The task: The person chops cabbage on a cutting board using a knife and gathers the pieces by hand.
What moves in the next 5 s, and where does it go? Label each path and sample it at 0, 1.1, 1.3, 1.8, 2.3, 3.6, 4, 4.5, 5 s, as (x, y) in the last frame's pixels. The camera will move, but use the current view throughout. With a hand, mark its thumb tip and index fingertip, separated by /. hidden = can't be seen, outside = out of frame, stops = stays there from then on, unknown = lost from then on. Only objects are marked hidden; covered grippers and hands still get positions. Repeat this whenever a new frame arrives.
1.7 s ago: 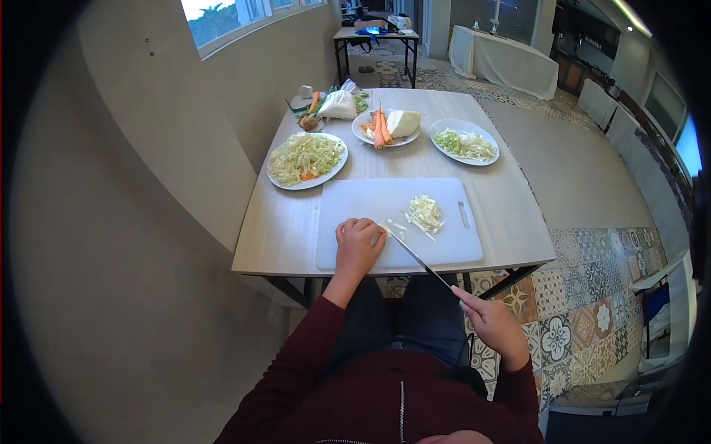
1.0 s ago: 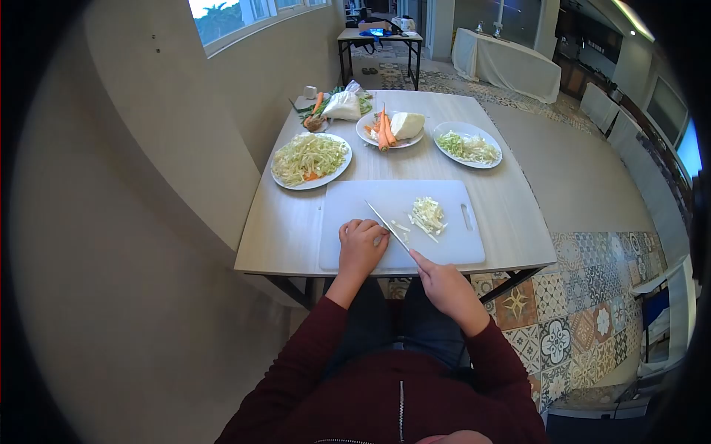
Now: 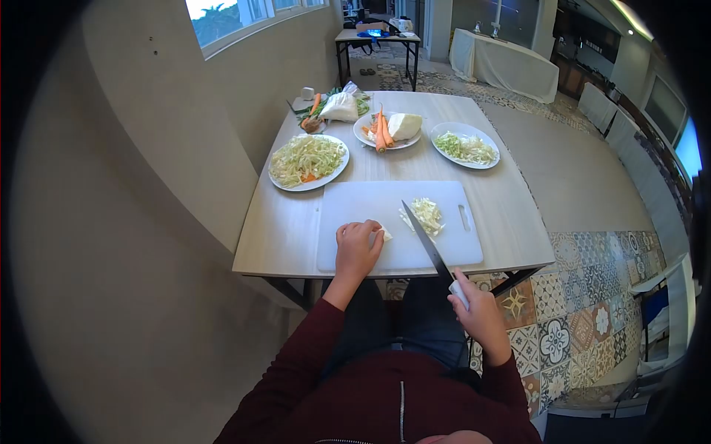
white-handled kitchen knife: (437, 259) (423, 273) (427, 280) (410, 254) (420, 265) (432, 275) (417, 260) (419, 270) (426, 268)
right hand: (451, 297)/(455, 272) (443, 313)/(456, 312) (445, 319)/(458, 318) (429, 286)/(439, 285) (441, 299)/(453, 296) (457, 311)/(470, 310) (439, 292)/(451, 291) (436, 300)/(448, 300) (445, 302)/(458, 300)

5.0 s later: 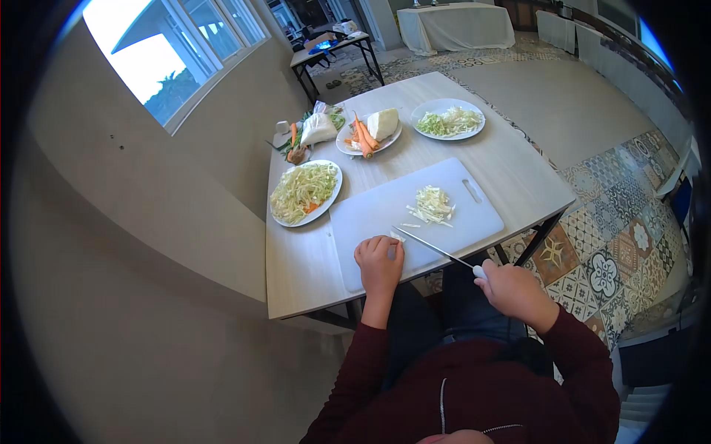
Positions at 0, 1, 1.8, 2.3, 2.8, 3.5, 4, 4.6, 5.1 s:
white-handled kitchen knife: (449, 255) (453, 260) (435, 254) (438, 254) (448, 253) (467, 268) (441, 256) (431, 247) (428, 255)
right hand: (478, 282)/(491, 275) (490, 286)/(501, 280) (465, 276)/(476, 272) (466, 278)/(480, 275) (475, 278)/(488, 275) (501, 293)/(506, 287) (471, 276)/(479, 272) (461, 271)/(472, 268) (459, 280)/(473, 279)

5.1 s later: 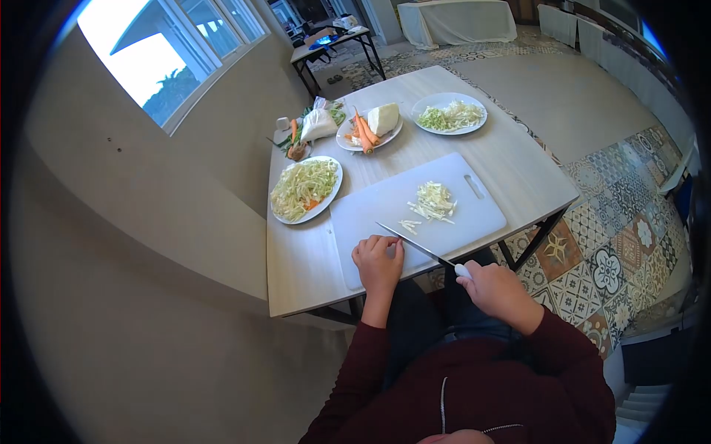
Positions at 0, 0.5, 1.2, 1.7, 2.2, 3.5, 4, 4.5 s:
white-handled kitchen knife: (429, 253) (429, 255) (429, 253) (419, 248) (462, 214) (474, 198) (470, 166) (464, 170)
left hand: (398, 243)/(395, 244) (397, 244)/(395, 245) (398, 244)/(393, 244) (398, 244)/(394, 246) (412, 209)/(413, 206) (377, 203)/(377, 201) (406, 222)/(410, 209) (396, 211)/(399, 207)
right hand: (460, 278)/(474, 277) (461, 281)/(474, 281) (459, 281)/(475, 283) (450, 273)/(463, 272) (493, 245)/(498, 237) (506, 221)/(514, 214) (498, 190)/(505, 178) (497, 186)/(499, 174)

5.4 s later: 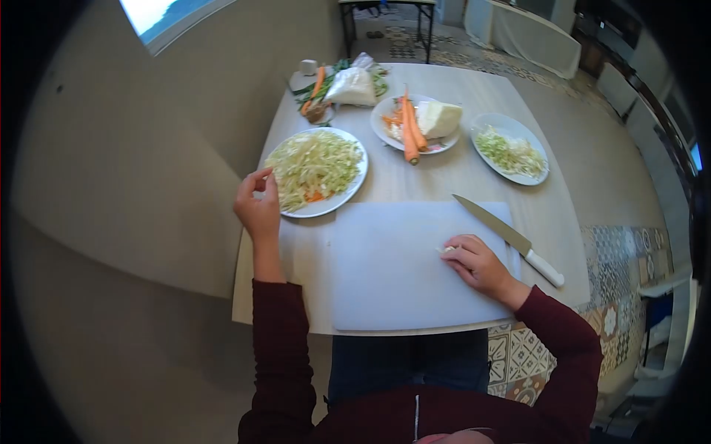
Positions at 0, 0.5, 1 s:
pile of chopped cabbage: (458, 254) (467, 236) (468, 232)
right hand: (451, 264)/(447, 257) (459, 233)/(456, 231) (462, 209)/(454, 204)

